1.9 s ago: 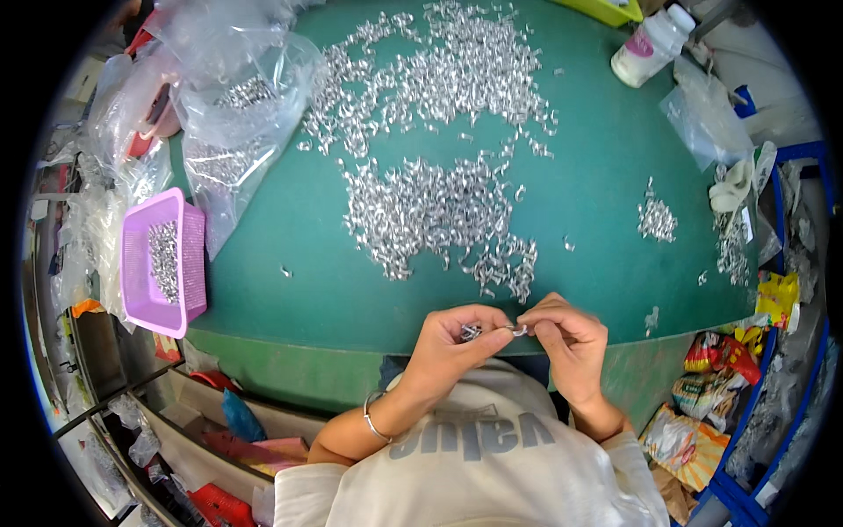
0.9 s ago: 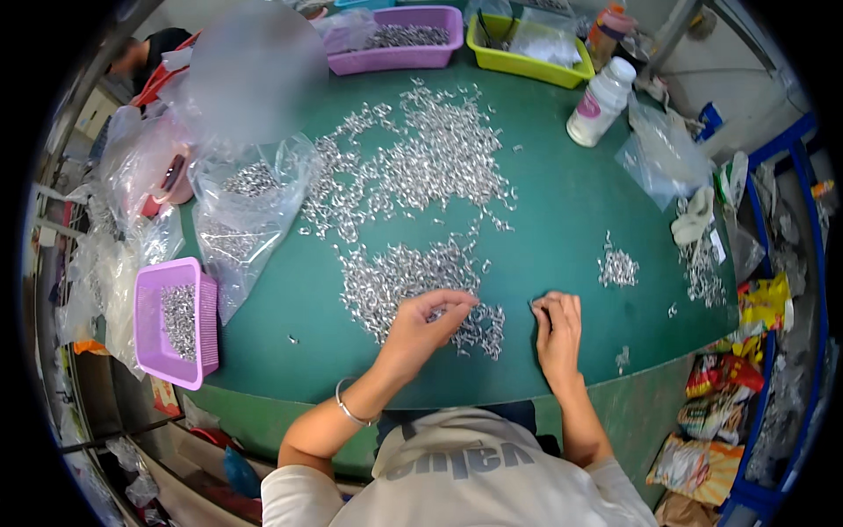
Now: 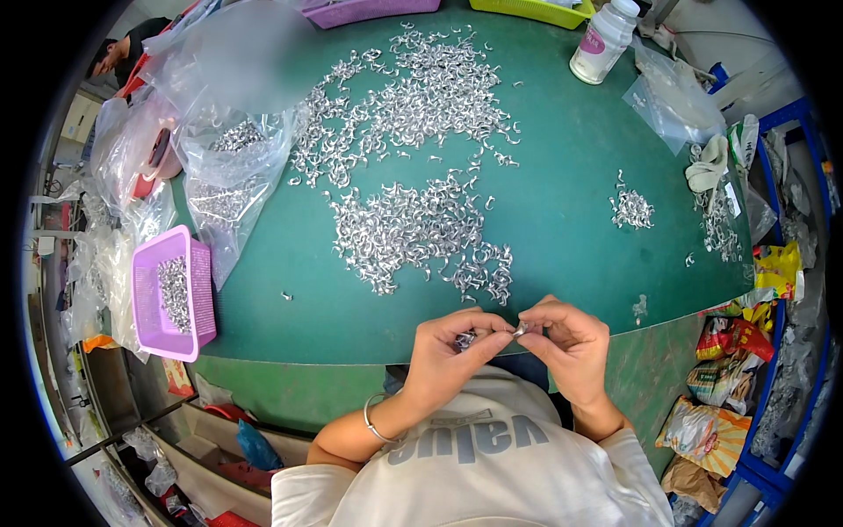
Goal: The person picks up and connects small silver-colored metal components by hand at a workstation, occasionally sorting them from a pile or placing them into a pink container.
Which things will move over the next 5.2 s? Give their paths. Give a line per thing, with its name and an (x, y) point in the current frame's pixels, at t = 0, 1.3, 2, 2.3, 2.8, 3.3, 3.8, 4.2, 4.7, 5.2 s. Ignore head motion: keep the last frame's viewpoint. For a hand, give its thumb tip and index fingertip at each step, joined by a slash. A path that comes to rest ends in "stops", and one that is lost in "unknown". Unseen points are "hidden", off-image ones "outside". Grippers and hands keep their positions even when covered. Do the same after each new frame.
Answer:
handful of small silver metal parts: (464, 341) (432, 356) (437, 346) (431, 345) (430, 340) (427, 328) (435, 326) (433, 318) (425, 335) (427, 338)
small curved silver metal part: (519, 331) (487, 348) (475, 351) (467, 353) hidden hidden hidden hidden hidden hidden
small curved silver metal part: hidden hidden hidden hidden hidden (495, 267) (519, 259) (490, 299) (469, 326) (468, 332)
left hand: (506, 336)/(510, 328) (477, 359)/(480, 342) (462, 348)/(481, 347) (455, 347)/(470, 337) (431, 326)/(442, 325) (428, 300)/(452, 302) (440, 303)/(455, 295) (459, 319)/(461, 302) (460, 333)/(461, 323) (458, 339)/(461, 327)
right hand: (517, 339)/(523, 317) (492, 352)/(495, 337) (475, 361)/(481, 343) (469, 363)/(475, 345) (512, 292)/(509, 279) (501, 275)/(500, 262) (519, 266)/(519, 249) (495, 300)/(491, 287) (469, 333)/(471, 318) (466, 342)/(469, 325)

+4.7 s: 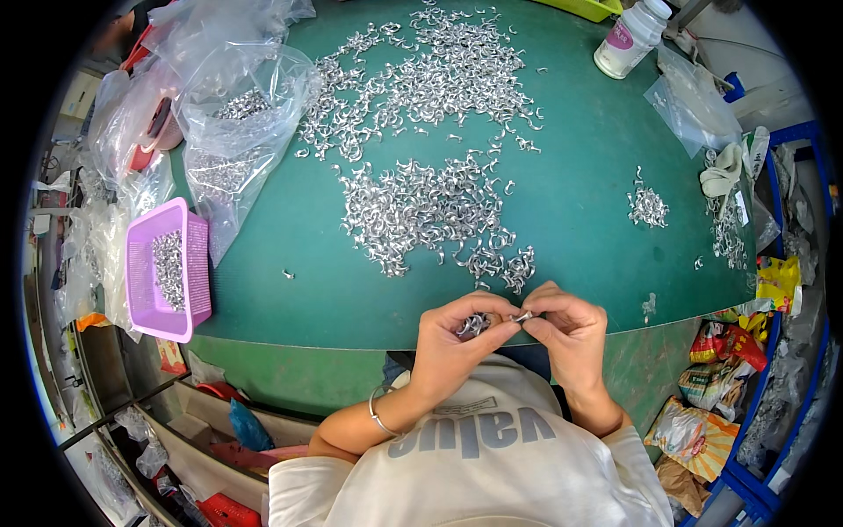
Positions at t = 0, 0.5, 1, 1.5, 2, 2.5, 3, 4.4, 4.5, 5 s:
handful of small silver metal parts: (473, 325) (474, 329) (465, 316) (484, 317) (492, 319) (477, 344) (488, 334) (484, 321) (485, 320) (470, 319)
small curved silver metal part: (523, 318) (523, 324) (639, 216) hidden hidden hidden hidden hidden hidden hidden
small curved silver metal part: hidden hidden hidden (552, 252) (537, 311) (524, 338) hidden hidden hidden hidden
small curved silver metal part: hidden hidden hidden hidden hidden hidden hidden (525, 318) (525, 318) (504, 317)
left hand: (513, 325)/(515, 313) (511, 332)/(514, 318) (471, 282)/(493, 283) (489, 288)/(507, 282) (528, 317)/(529, 300) (519, 345)/(517, 336) (499, 318)/(508, 322) (509, 318)/(518, 319) (509, 319)/(516, 318) (493, 312)/(506, 312)
right hand: (520, 325)/(527, 309) (519, 335)/(527, 316) (637, 226)/(643, 219) (556, 259)/(559, 245) (538, 317)/(539, 305) (528, 335)/(521, 326) (543, 298)/(539, 289) (526, 323)/(528, 309) (526, 322)/(528, 309) (534, 310)/(540, 293)

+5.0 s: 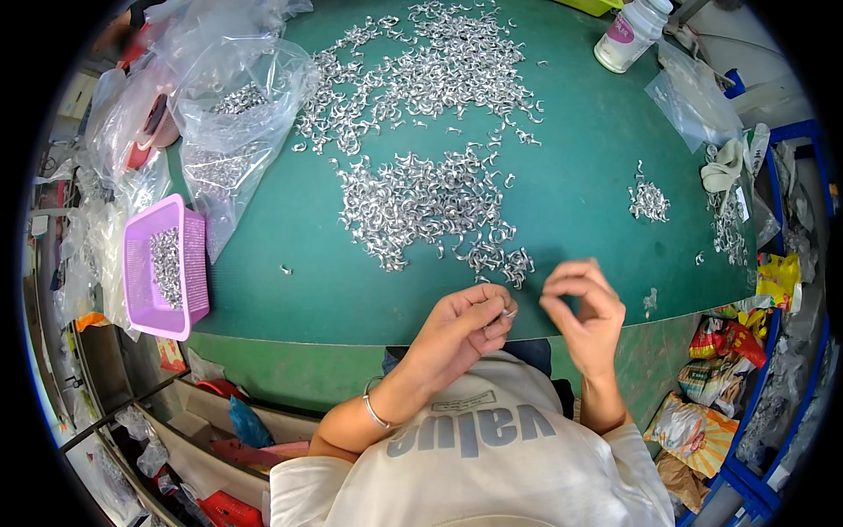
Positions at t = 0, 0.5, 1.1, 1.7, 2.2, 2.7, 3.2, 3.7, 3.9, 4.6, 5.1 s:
left hand: (497, 306)/(510, 307) (465, 290)/(479, 284) (483, 287)/(499, 293) (482, 289)/(498, 296) (474, 282)/(491, 287) (478, 188)/(497, 194) (453, 98)/(469, 100) (423, 92)/(439, 94) (414, 91)/(430, 93) (395, 107)/(411, 111) (354, 138)/(370, 139)
right hand: (539, 305)/(546, 287) (538, 265)/(540, 255) (548, 265)/(553, 256) (515, 263)/(518, 252) (577, 235)/(581, 234) (554, 83)/(555, 55) (470, 104)/(453, 58) (445, 29)/(438, 16) (417, 25)/(412, 7) (392, 79)/(379, 51) (334, 148)/(320, 104)

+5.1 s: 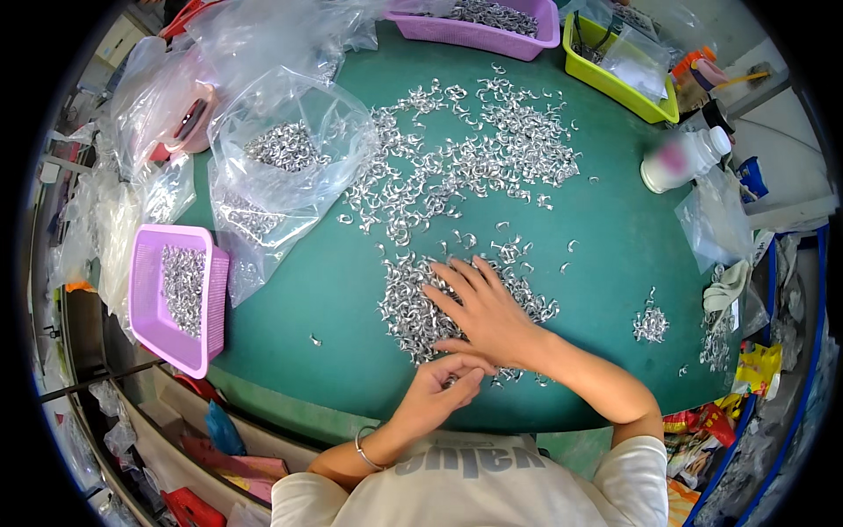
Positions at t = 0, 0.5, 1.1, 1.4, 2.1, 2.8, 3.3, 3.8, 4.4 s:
handful of small silver metal parts: hidden hidden hidden hidden hidden (443, 471) (461, 481) (472, 483) (495, 482)
small curved silver metal part: hidden hidden hidden hidden hidden (479, 469) (500, 476) (512, 481) (510, 476)
left hand: (479, 372)/(491, 373) (425, 408)/(438, 408) (428, 433)/(439, 433) (418, 442)/(429, 444) (395, 459)/(406, 455) (475, 473)/(475, 463) (497, 483)/(498, 476) (503, 485)/(503, 482) (505, 469)/(510, 475)
right hand: (442, 344)/(431, 288) (452, 398)/(433, 368) (455, 414)/(446, 398) (473, 424)/(469, 412) (415, 380)/(413, 375) (485, 473)/(479, 466) (508, 478)/(501, 469) (514, 478)/(509, 474) (540, 450)/(542, 443)

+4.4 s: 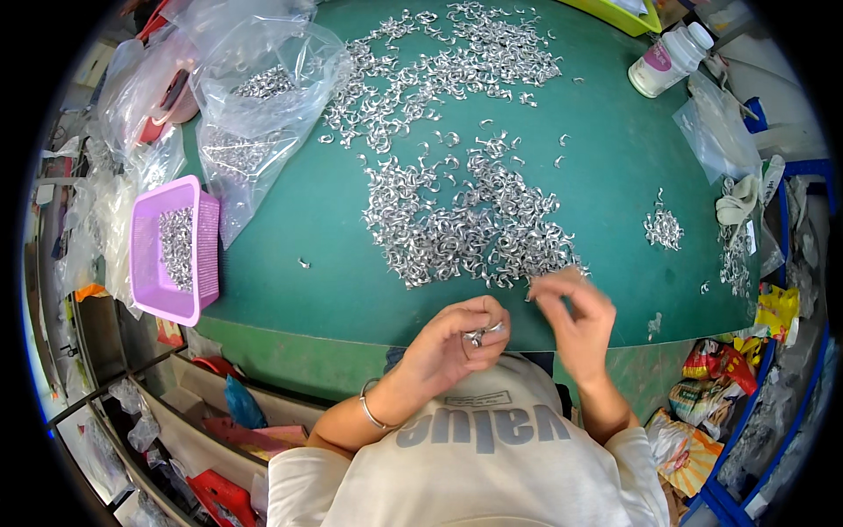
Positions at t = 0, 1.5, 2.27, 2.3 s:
handful of small silver metal parts: (474, 337) (410, 304) (421, 320) (420, 320)
small curved silver metal part: hidden (455, 290) (460, 318) (459, 319)
left hand: (487, 314)/(496, 325) (448, 300)/(445, 281) (447, 316)/(464, 315) (447, 316)/(465, 314)
right hand: (537, 297)/(537, 283) (464, 289)/(460, 278) (460, 328)/(464, 315) (460, 328)/(464, 316)

